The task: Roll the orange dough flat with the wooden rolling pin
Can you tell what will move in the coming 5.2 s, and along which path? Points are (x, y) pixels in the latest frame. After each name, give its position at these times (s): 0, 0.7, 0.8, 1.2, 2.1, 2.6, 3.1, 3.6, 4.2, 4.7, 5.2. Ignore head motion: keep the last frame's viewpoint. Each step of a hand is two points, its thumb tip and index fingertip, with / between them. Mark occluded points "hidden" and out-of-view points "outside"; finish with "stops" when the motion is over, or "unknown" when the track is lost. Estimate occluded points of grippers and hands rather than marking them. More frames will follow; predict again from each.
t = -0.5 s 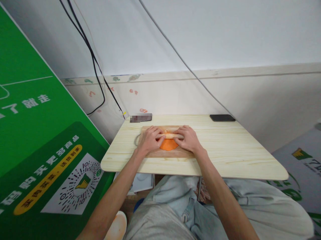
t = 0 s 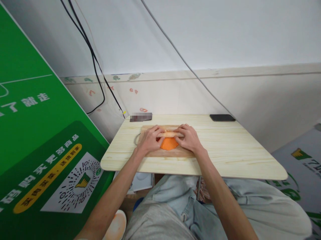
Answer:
left hand: (163, 136)/(165, 133) (156, 129)/(156, 134) stops

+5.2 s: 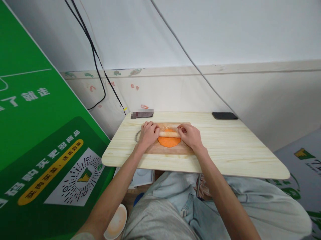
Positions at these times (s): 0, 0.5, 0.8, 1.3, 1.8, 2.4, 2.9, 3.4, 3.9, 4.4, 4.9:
left hand: (156, 128)/(159, 130) (156, 128)/(159, 129) (159, 128)/(160, 131) (164, 132)/(165, 130) (165, 132)/(165, 130) (165, 132)/(164, 131) (159, 128)/(160, 128) (159, 126)/(161, 123) (158, 131)/(160, 124) (158, 134)/(159, 128) (159, 123)/(159, 115)
right hand: (179, 128)/(177, 130) (178, 129)/(176, 131) (174, 136)/(172, 132) (174, 133)/(171, 131) (173, 133)/(172, 131) (174, 133)/(172, 131) (179, 129)/(177, 125) (179, 126)/(178, 122) (180, 132)/(179, 125) (180, 134)/(178, 127) (178, 122)/(178, 118)

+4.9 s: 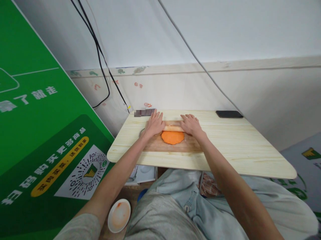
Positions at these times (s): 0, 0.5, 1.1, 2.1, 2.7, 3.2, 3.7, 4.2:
wooden rolling pin: (173, 128) (173, 128) (174, 130) (173, 133) (173, 134) (173, 133) (173, 135) (173, 141)
left hand: (162, 121)/(162, 113) (162, 120)/(163, 114) (162, 122)/(163, 118) (162, 126)/(163, 125) (163, 129)/(164, 127) (163, 128)/(164, 126) (163, 132)/(164, 128) (163, 141)/(166, 133)
right hand: (182, 120)/(181, 116) (182, 119)/(183, 116) (182, 121)/(182, 117) (183, 126)/(181, 123) (184, 128)/(182, 126) (184, 127)/(181, 124) (183, 130)/(182, 125) (184, 139)/(183, 130)

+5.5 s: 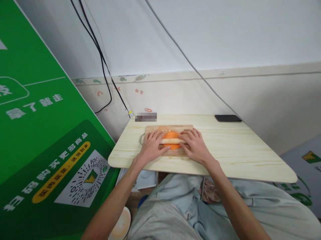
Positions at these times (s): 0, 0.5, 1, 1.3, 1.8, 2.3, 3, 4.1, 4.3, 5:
wooden rolling pin: (172, 141) (181, 118) (174, 119) (174, 121) (173, 124) (173, 126) stops
left hand: (168, 146)/(166, 134) (168, 141)/(166, 130) (170, 148)/(177, 131) (172, 149)/(178, 134) (168, 146)/(176, 138) (173, 147)/(177, 133) (172, 145)/(176, 136) stops
right hand: (180, 142)/(176, 136) (190, 126)/(189, 123) (183, 126)/(181, 124) (183, 127)/(181, 125) (182, 128)/(180, 125) (182, 130)/(181, 127) (180, 131)/(176, 126) (183, 130)/(181, 126) (182, 130)/(180, 127) (180, 132)/(177, 127)

